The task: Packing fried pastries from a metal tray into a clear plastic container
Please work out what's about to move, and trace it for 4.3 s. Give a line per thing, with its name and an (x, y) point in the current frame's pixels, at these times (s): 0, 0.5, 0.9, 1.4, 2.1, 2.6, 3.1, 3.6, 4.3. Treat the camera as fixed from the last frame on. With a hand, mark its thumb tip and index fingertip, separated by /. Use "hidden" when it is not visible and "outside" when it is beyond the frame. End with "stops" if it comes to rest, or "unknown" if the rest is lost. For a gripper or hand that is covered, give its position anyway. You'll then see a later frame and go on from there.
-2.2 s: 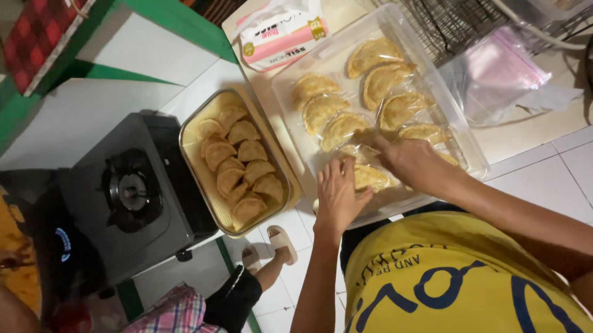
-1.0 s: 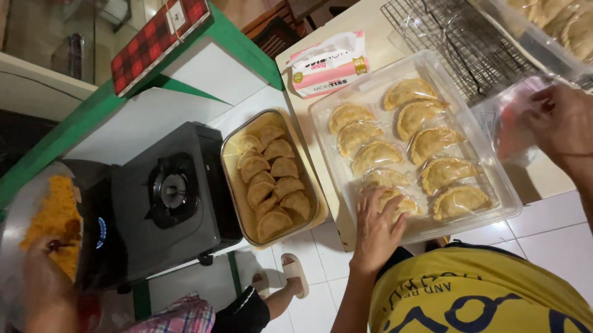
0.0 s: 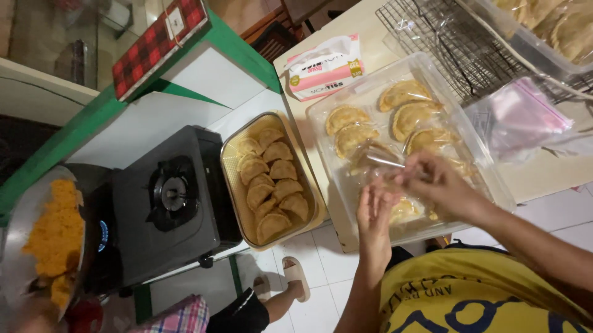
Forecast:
half-moon fried pastry: (248, 147) (248, 147) (248, 147) (248, 147) (248, 147) (248, 147) (250, 149) (245, 152) (360, 148)
small clear plastic bag: (382, 165) (373, 172) (357, 181) (336, 202) (298, 218) (278, 221) (272, 234) (273, 232) (322, 197)
left hand: (388, 198)/(381, 179) (358, 199)/(360, 206) (348, 201)/(351, 192) (342, 208)/(346, 208) (290, 213)/(296, 207) (264, 227)/(270, 222) (256, 235)/(265, 230) (255, 235)/(265, 228) (298, 186)/(315, 181)
right hand: (406, 179)/(410, 175) (379, 188)/(384, 175) (371, 206)/(372, 199) (348, 210)/(338, 208) (300, 242)/(303, 235) (268, 149)/(267, 142) (253, 153)/(259, 138) (247, 156)/(252, 148) (373, 158)/(374, 135)

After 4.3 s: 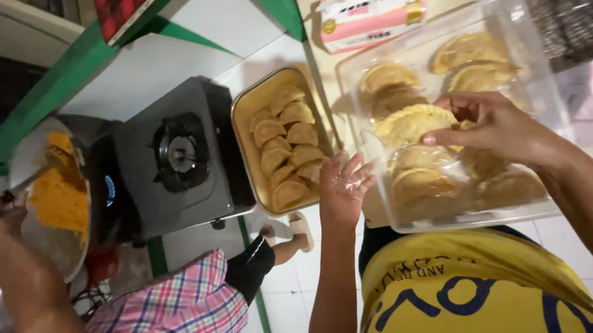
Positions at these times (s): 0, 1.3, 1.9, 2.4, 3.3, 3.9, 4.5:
half-moon fried pastry: (415, 125) (462, 178) (459, 179) (462, 172) (462, 187) (464, 178) (449, 178)
small clear plastic bag: (352, 174) (435, 183) (419, 176) (428, 174) (441, 181) (449, 179) (443, 181)
left hand: (326, 161)/(344, 155) (433, 262)/(457, 192) (412, 185)/(413, 200) (434, 194)/(420, 156) (421, 186)/(440, 159) (420, 186)/(430, 162) (428, 190)/(427, 188)
right hand: (430, 138)/(429, 106) (474, 184)/(482, 188) (469, 191)/(456, 172) (499, 191)/(470, 151) (482, 195)/(471, 180) (492, 192)/(483, 168) (478, 199)/(482, 183)

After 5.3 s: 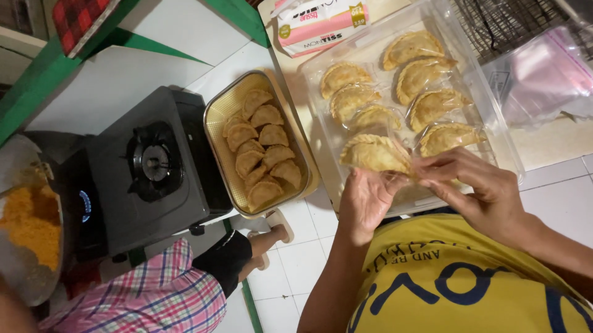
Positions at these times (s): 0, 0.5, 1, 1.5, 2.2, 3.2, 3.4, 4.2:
half-moon fried pastry: (378, 154) (376, 167) (369, 161) (369, 159) (370, 159) (375, 161) (376, 163) (407, 184)
small clear plastic bag: (382, 155) (380, 161) (373, 156) (372, 155) (373, 155) (377, 157) (378, 160) (405, 180)
left hand: (359, 173)/(363, 145) (350, 178)/(368, 146) (351, 173)/(358, 146) (349, 170)/(356, 146) (349, 170)/(356, 150) (365, 174)/(366, 170) (371, 172)/(376, 147) (390, 187)/(394, 180)
right hand: (430, 191)/(425, 179) (426, 176)/(421, 174) (426, 153)/(417, 156) (425, 149)/(418, 153) (425, 149)/(420, 153) (408, 163)/(394, 135) (400, 158)/(385, 142) (419, 161)/(403, 158)

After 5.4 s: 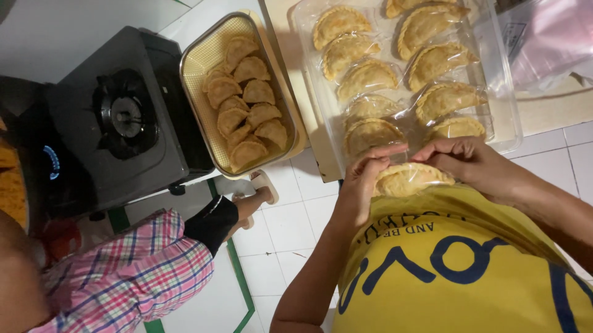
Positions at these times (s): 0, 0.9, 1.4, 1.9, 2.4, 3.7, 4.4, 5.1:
half-moon fried pastry: (410, 179) (403, 157) (390, 136) (375, 109) (377, 91) (379, 95) (369, 96) (372, 87)
small clear plastic bag: (410, 177) (403, 157) (392, 135) (375, 109) (377, 91) (379, 95) (369, 96) (372, 87)
left hand: (384, 160)/(404, 153) (395, 163)/(391, 146) (389, 157)/(383, 132) (377, 121)/(377, 107) (379, 123)/(370, 65) (359, 117)/(373, 73) (368, 122)/(358, 75) (379, 109)/(373, 66)
right hand: (427, 158)/(409, 161) (442, 131)/(418, 134) (426, 130)/(410, 95) (390, 115)/(378, 104) (388, 91)/(382, 82) (373, 106)/(376, 89) (364, 104)/(372, 86) (545, 42)/outside

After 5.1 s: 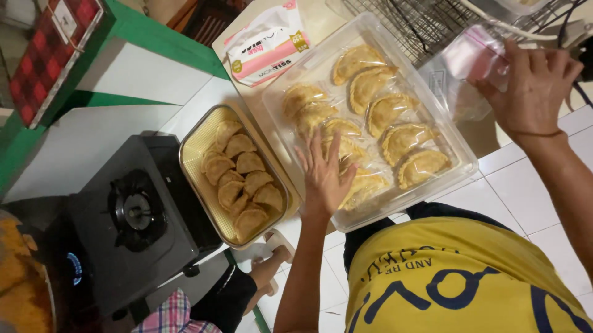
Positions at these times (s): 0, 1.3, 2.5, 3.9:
small clear plastic bag: hidden hidden (474, 57) (353, 171)
left hand: (355, 162)/(339, 131) (352, 155)/(347, 132) (363, 145)/(359, 124) (347, 196)/(354, 191)
right hand: (475, 81)/(508, 42) (437, 94)/(436, 99) (473, 72)/(499, 39) (367, 169)/(354, 150)

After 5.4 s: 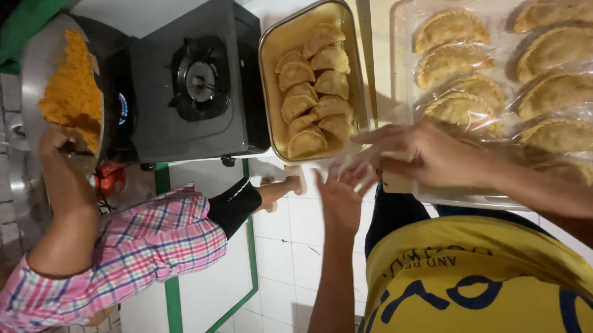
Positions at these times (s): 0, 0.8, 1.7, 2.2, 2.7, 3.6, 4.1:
half-moon fried pastry: (323, 37) (323, 37) (317, 43) (314, 41) (387, 47) (510, 135) (536, 119)
small clear plastic bag: (350, 162) (336, 157) (327, 133) (320, 115) (339, 119) (440, 134) (433, 147)
left hand: (337, 161)/(357, 147) (110, 133)/(118, 134) unknown
right hand: (379, 167)/(363, 160) (348, 101)/(349, 98) (316, 40)/(322, 11) (321, 39)/(314, 30) (388, 43)/(411, 46) (529, 138)/(532, 130) (555, 128)/(556, 114)

